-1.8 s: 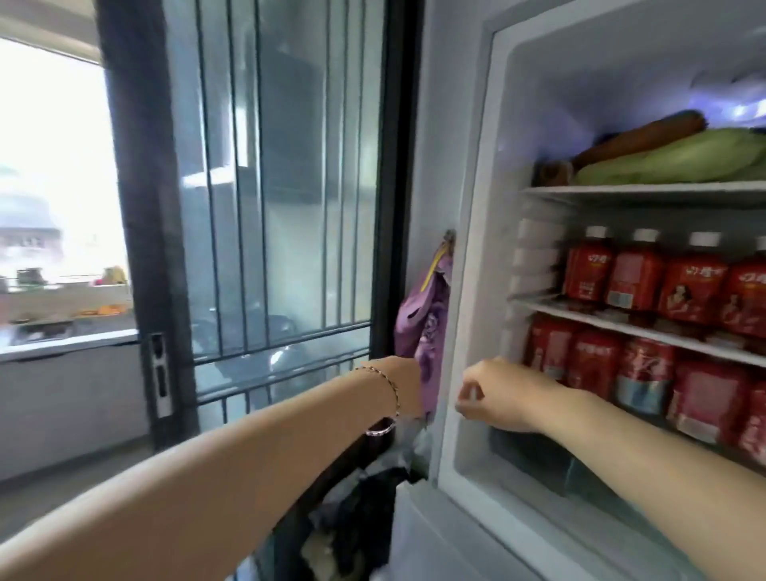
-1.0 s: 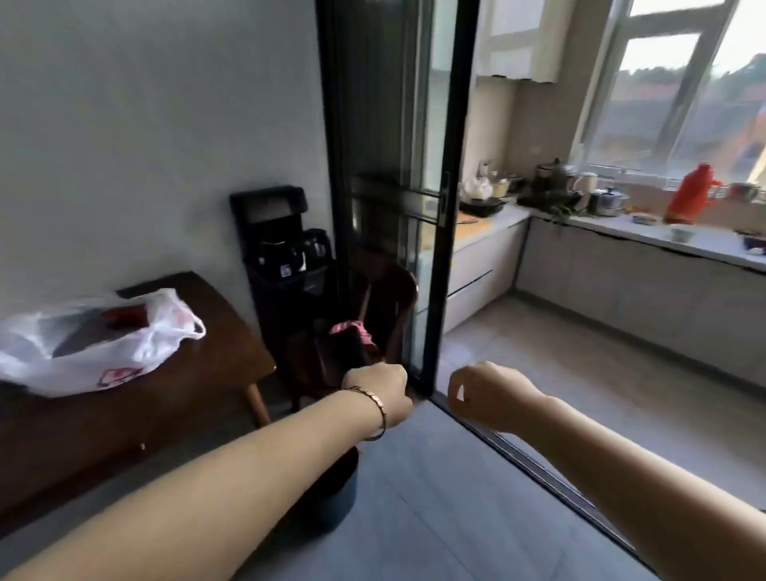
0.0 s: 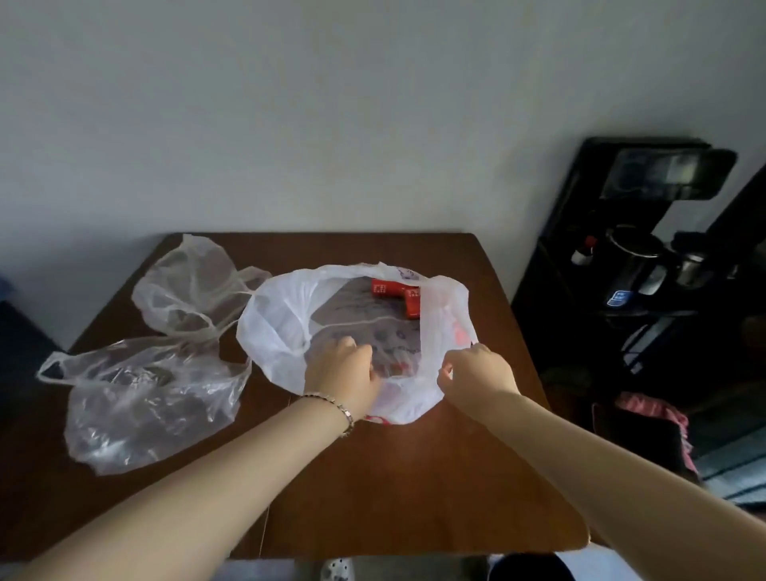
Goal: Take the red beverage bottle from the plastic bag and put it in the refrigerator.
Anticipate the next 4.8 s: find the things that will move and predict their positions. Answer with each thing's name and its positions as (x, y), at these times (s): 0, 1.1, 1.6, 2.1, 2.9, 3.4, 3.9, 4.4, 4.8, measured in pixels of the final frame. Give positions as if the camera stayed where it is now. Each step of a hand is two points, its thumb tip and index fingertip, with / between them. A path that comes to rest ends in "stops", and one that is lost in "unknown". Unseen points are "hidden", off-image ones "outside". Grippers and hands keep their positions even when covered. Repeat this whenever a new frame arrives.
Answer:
red beverage bottle: (387, 287) (387, 287) (383, 287) (379, 286) (366, 341) (365, 348) (352, 376) (356, 376) (353, 368)
red beverage bottle: hidden (443, 298) (443, 298) (440, 313) (434, 335) (408, 330) (389, 334) stops
red beverage bottle: (412, 302) (412, 302) (412, 302) (412, 302) (412, 302) (412, 302) (412, 302) (409, 317) (411, 320)
white printed plastic bag: (357, 339) (417, 302) (379, 293) stops
left hand: (376, 360)/(369, 357) (391, 273)/(397, 272) (425, 272)/(421, 273) (415, 292)/(412, 279) (374, 338)/(365, 325) (368, 339)/(364, 333) (398, 353)/(386, 337) (403, 339)/(393, 334) (398, 333)/(384, 324)
right hand: (443, 362)/(444, 365) (464, 315)/(459, 300) (429, 329)/(455, 303) (430, 344)/(445, 309) (426, 365)/(450, 352) (400, 337)/(408, 328) (397, 340)/(384, 340) (411, 321)/(408, 295) (403, 331)/(423, 310)

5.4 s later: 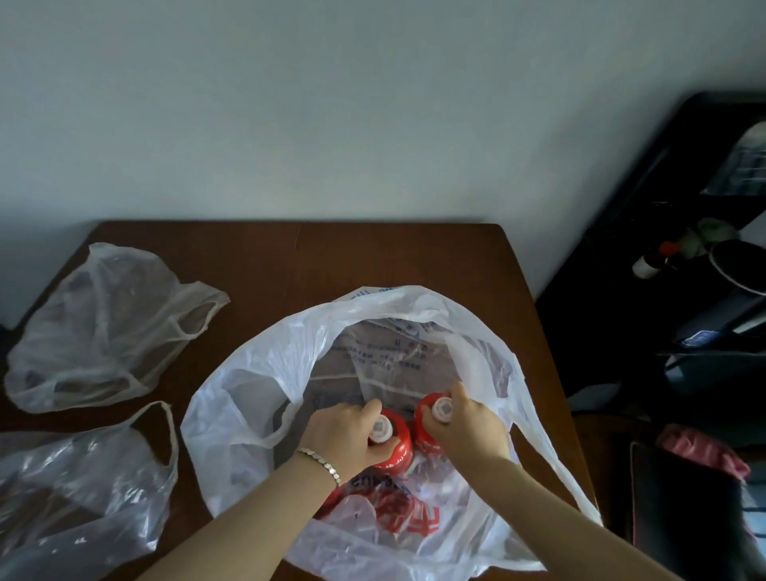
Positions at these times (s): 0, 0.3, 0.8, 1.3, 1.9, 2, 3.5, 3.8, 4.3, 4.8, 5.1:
red beverage bottle: (328, 502) (327, 488) outside hidden hidden hidden hidden hidden hidden hidden hidden
red beverage bottle: (389, 441) (390, 421) outside hidden hidden hidden hidden hidden hidden hidden hidden
red beverage bottle: (432, 420) (439, 424) outside hidden hidden hidden hidden hidden hidden hidden hidden
left hand: (399, 440)/(370, 432) (407, 423)/(381, 394) outside unknown
right hand: (422, 400)/(443, 394) (425, 405)/(450, 399) outside unknown

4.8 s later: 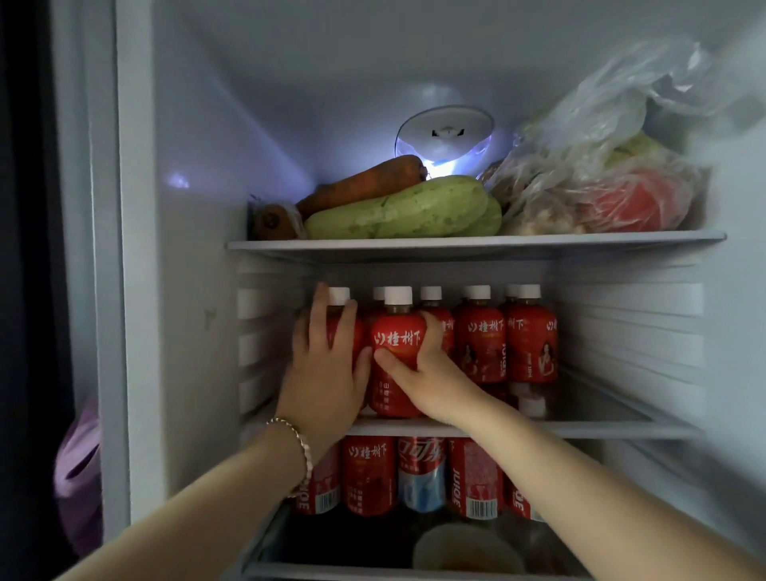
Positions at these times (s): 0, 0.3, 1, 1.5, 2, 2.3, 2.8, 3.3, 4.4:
red beverage bottle: (339, 341) (325, 346) (318, 348) (318, 348) (318, 348) (318, 348) (318, 348) (318, 348) hidden
red beverage bottle: (396, 357) (383, 351) (380, 347) (380, 347) (380, 347) (380, 347) (380, 347) (380, 347) hidden
left hand: (367, 350)/(356, 302) (352, 357)/(305, 339) (349, 406)/(345, 407) outside unknown
right hand: (372, 347)/(416, 302) (362, 348)/(404, 324) (411, 416)/(412, 421) unknown

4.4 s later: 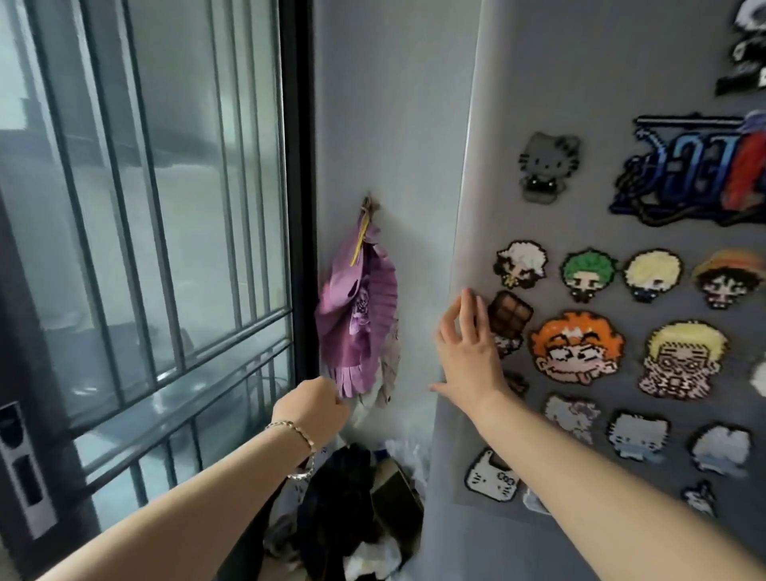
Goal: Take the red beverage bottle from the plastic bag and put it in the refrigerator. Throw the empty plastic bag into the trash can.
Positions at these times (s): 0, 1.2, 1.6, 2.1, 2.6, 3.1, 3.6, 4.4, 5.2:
right hand: (434, 379)/(453, 305) outside unknown

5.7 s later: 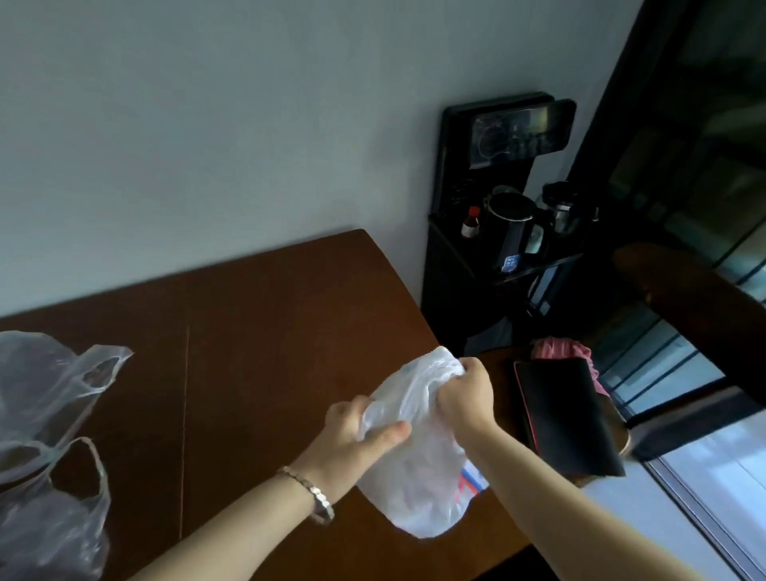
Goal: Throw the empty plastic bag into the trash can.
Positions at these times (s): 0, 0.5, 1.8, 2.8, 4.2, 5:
white printed plastic bag: (419, 443) (450, 534) outside (503, 571) stops
clear glossy plastic bag: (50, 527) (50, 527) hidden hidden (96, 563) (106, 517)
thin translucent plastic bag: (50, 395) (50, 395) (50, 395) (50, 395) (50, 395) (106, 392)
left hand: (408, 424)/(383, 389) (453, 532)/(445, 502) (503, 569)/(505, 555) (565, 531)/(563, 530) (1, 514)/(8, 527) (32, 395)/(37, 402)
right hand: (449, 381)/(446, 363) (426, 567)/(463, 488) outside (601, 555)/(587, 536) outside (35, 465)/(54, 415)

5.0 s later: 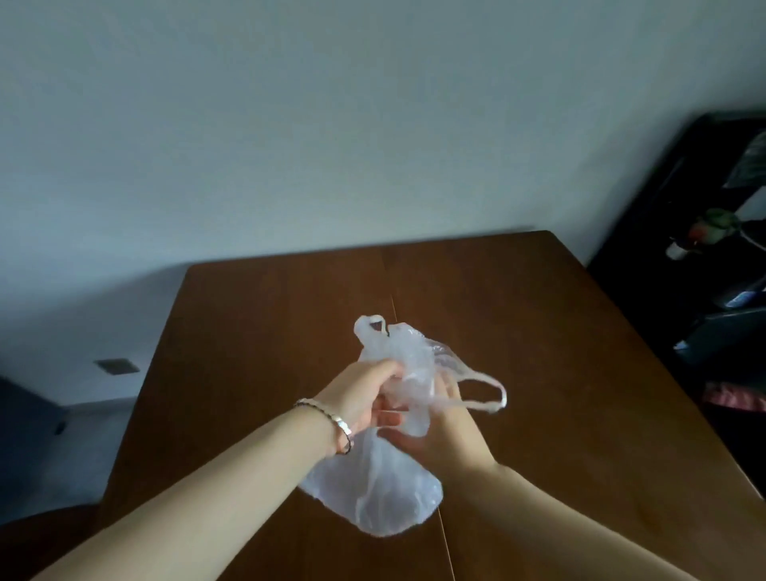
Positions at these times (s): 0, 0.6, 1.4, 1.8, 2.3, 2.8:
clear glossy plastic bag: (383, 485) (459, 517) (612, 531) outside outside outside
thin translucent plastic bag: (399, 365) (451, 421) (642, 522) outside outside outside
left hand: (407, 365)/(419, 374) (481, 425)/(452, 395) (622, 504)/(639, 511) outside outside outside
right hand: (379, 430)/(386, 383) (462, 472)/(447, 463) (708, 531)/(731, 485) outside outside outside

